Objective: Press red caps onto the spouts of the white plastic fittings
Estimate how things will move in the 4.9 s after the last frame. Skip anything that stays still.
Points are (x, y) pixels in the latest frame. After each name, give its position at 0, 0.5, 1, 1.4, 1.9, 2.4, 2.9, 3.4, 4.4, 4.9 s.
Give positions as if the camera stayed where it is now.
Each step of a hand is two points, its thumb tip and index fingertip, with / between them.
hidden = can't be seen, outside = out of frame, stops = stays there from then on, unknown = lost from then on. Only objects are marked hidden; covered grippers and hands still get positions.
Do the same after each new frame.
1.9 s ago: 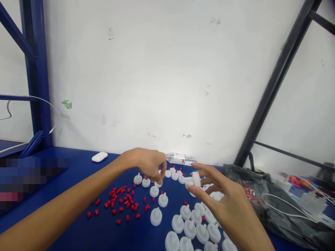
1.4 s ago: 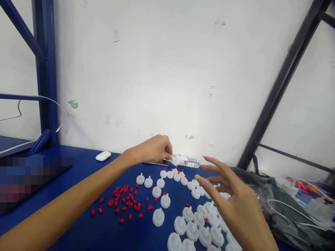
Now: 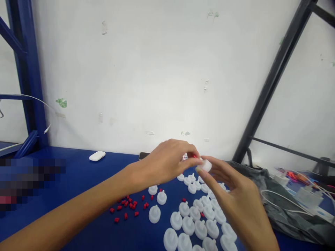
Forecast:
white plastic fitting: (206, 165) (196, 169) (249, 164) (219, 161) (201, 169) (167, 161) (162, 166) (157, 172) stops
white plastic fitting: (166, 171) (166, 171) (166, 171) (166, 171) (166, 171) (166, 171) (166, 171) (186, 161) (198, 174) (219, 163)
left hand: (205, 161)/(201, 166) (197, 164)/(174, 165) (166, 150)/(150, 152) (147, 192)/(146, 188) (206, 167)/(197, 165) (168, 159)/(167, 160) (167, 168)/(168, 162) (184, 157)/(182, 159) (196, 172)/(177, 168) (156, 175)/(147, 174)
right hand: (201, 168)/(201, 159) (196, 173)/(194, 161) (243, 163)/(250, 153) (217, 167)/(222, 152) (201, 174)/(204, 164) (210, 170)/(209, 157) (208, 170)/(205, 159) (200, 173)/(200, 157) (194, 177)/(191, 165) (214, 166)/(218, 156)

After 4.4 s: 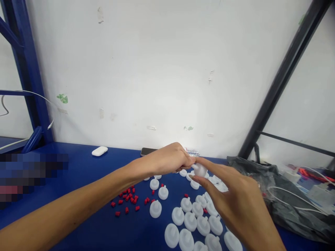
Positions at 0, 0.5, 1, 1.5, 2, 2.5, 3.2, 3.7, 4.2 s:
white plastic fitting: (200, 169) (224, 158) (198, 176) (164, 153) (152, 163) hidden hidden hidden (152, 165)
white plastic fitting: (175, 169) (175, 169) (175, 169) (175, 169) (175, 169) (176, 169) (193, 157) (211, 166) hidden
left hand: (198, 167)/(178, 164) (157, 170)/(148, 169) (190, 170)/(188, 174) (165, 151)/(164, 154) (156, 157)/(154, 154) (176, 174)/(183, 165) (192, 152)/(191, 155) (206, 164)/(203, 170) (160, 140)/(154, 150)
right hand: (196, 173)/(193, 160) (218, 161)/(223, 151) (195, 180)/(192, 158) (196, 175)/(192, 157) (195, 179)/(189, 168) (196, 178)/(189, 167) (199, 172)/(201, 150) (207, 171)/(205, 154) unknown

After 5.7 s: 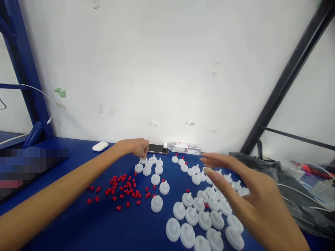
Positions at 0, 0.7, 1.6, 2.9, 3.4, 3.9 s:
white plastic fitting: (175, 159) (178, 158) (264, 158) hidden (138, 163) (138, 163)
left hand: (147, 157)/(144, 154) (184, 157)/(183, 150) (165, 117)/(156, 126) unknown
right hand: (211, 171)/(204, 157) (211, 171)/(205, 159) (245, 157)/(252, 145) (204, 171)/(199, 154) (227, 163)/(218, 157) (234, 162)/(225, 157)

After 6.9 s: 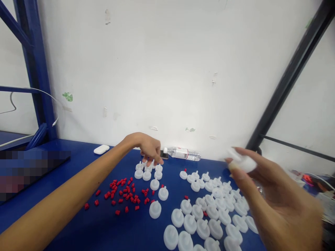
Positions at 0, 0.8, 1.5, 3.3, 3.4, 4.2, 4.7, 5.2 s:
white plastic fitting: (243, 162) (150, 150) (131, 169) stops
white plastic fitting: (183, 175) (183, 175) (183, 175) (255, 166) (236, 165) (218, 170) (213, 168) (143, 179)
left hand: (167, 168)/(155, 169) (151, 149)/(151, 147) (169, 156)/(167, 152) (187, 138)/(172, 147) (187, 155)/(176, 162) (218, 175)/(216, 170) (217, 174)/(209, 166) (140, 185)/(147, 178)
right hand: (234, 166)/(236, 150) (214, 172)/(210, 161) (212, 174)/(206, 172) (237, 166)/(245, 151) (227, 167)/(231, 152) (210, 171)/(216, 165) (208, 173)/(213, 161) (214, 170)/(215, 157)

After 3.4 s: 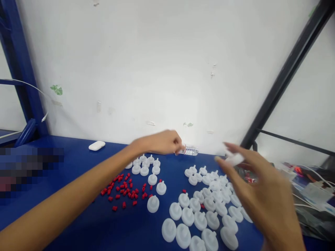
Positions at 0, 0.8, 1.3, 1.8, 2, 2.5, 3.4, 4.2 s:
white plastic fitting: (235, 159) (216, 165) (211, 163) (140, 176) (140, 181) stops
left hand: (184, 150)/(174, 157) (218, 170)/(215, 165) (216, 169)/(208, 161) (137, 182)/(145, 175) (137, 187)/(146, 180) (114, 146)/(112, 158) (115, 162)/(107, 166) (116, 163)/(107, 167)
right hand: (226, 162)/(229, 146) (209, 167)/(215, 160) (207, 168)/(212, 156) (213, 165)/(214, 152) (214, 165)/(215, 150) (193, 188)/(188, 178) (189, 198)/(182, 188) (190, 200)/(182, 189)

